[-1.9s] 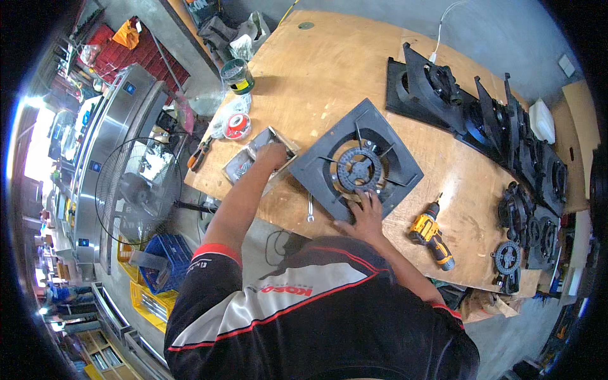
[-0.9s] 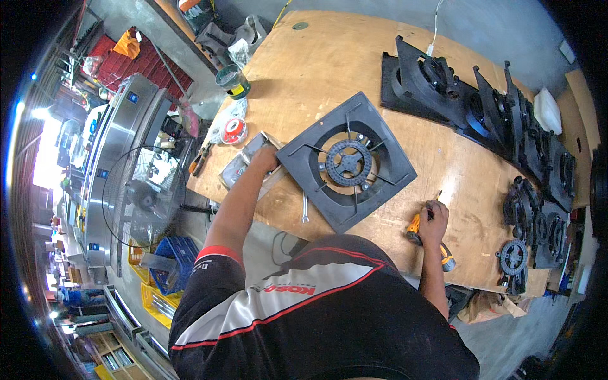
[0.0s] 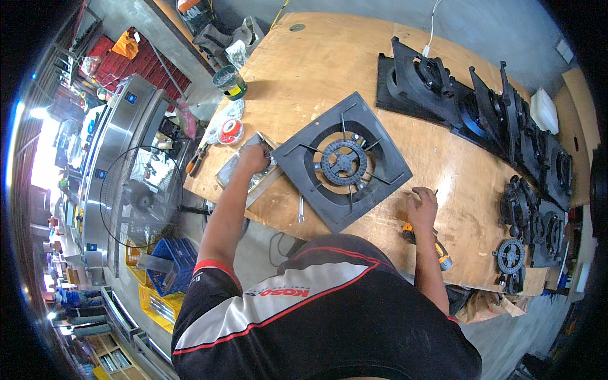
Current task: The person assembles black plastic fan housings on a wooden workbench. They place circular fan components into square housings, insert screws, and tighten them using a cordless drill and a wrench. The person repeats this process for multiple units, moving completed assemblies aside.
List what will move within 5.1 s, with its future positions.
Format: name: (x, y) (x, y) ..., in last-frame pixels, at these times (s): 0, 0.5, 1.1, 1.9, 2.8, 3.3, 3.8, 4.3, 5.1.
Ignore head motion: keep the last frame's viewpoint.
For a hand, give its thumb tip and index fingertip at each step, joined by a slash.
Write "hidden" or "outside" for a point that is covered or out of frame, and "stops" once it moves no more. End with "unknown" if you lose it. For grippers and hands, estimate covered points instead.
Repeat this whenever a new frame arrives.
black square housing with round burner: (343, 161) (343, 161) (342, 163) (344, 165) (344, 172) (344, 172) (339, 173) (336, 175) (345, 176)
orange and black cordless drill: (423, 235) (423, 235) (423, 235) (423, 235) (421, 228) (423, 217) (379, 163) (359, 159) (338, 152)
left hand: (263, 161)/(262, 158) (259, 158)/(257, 154) (264, 178)/(263, 175) (277, 200)/(279, 201) (287, 191)/(282, 190) (313, 192)/(316, 192) (320, 189)/(329, 186) (315, 187)/(330, 186) (331, 192)/(339, 188)
right hand: (410, 198)/(413, 191) (401, 193)/(404, 185) (395, 164)/(403, 165) (388, 188)/(381, 190) (435, 243)/(441, 218) (428, 238)/(436, 215) (382, 188)/(379, 176) (366, 184)/(369, 173) (370, 171)/(357, 158)

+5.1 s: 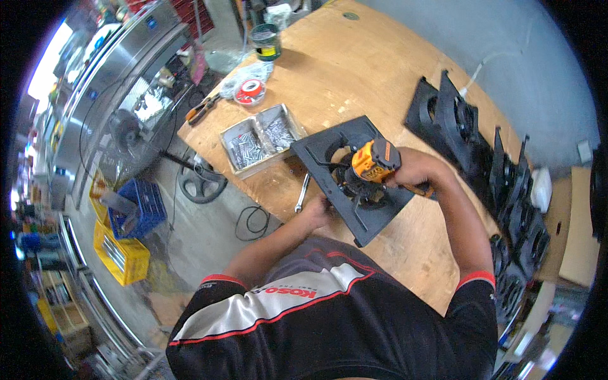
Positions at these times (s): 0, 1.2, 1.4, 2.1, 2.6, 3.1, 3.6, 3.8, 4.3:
orange and black cordless drill: (378, 163) (372, 161) (375, 162) (357, 165) (354, 161) (356, 166) (403, 177) (462, 211) (420, 251)
left hand: (334, 189)/(344, 188) (339, 189)/(345, 185) (320, 176)/(340, 184) (326, 179)/(332, 183) (325, 180)/(329, 182) (326, 181)/(329, 182) (334, 177)/(333, 186) (316, 180)/(322, 188) (276, 146)/(286, 137)
right hand: (390, 188)/(380, 170) (394, 186)/(384, 168) (395, 185)/(385, 169) (384, 187)/(379, 171) (383, 182)/(372, 167) (387, 190)/(377, 173) (418, 199)/(412, 177) (442, 230)/(455, 218) (412, 263)/(430, 248)

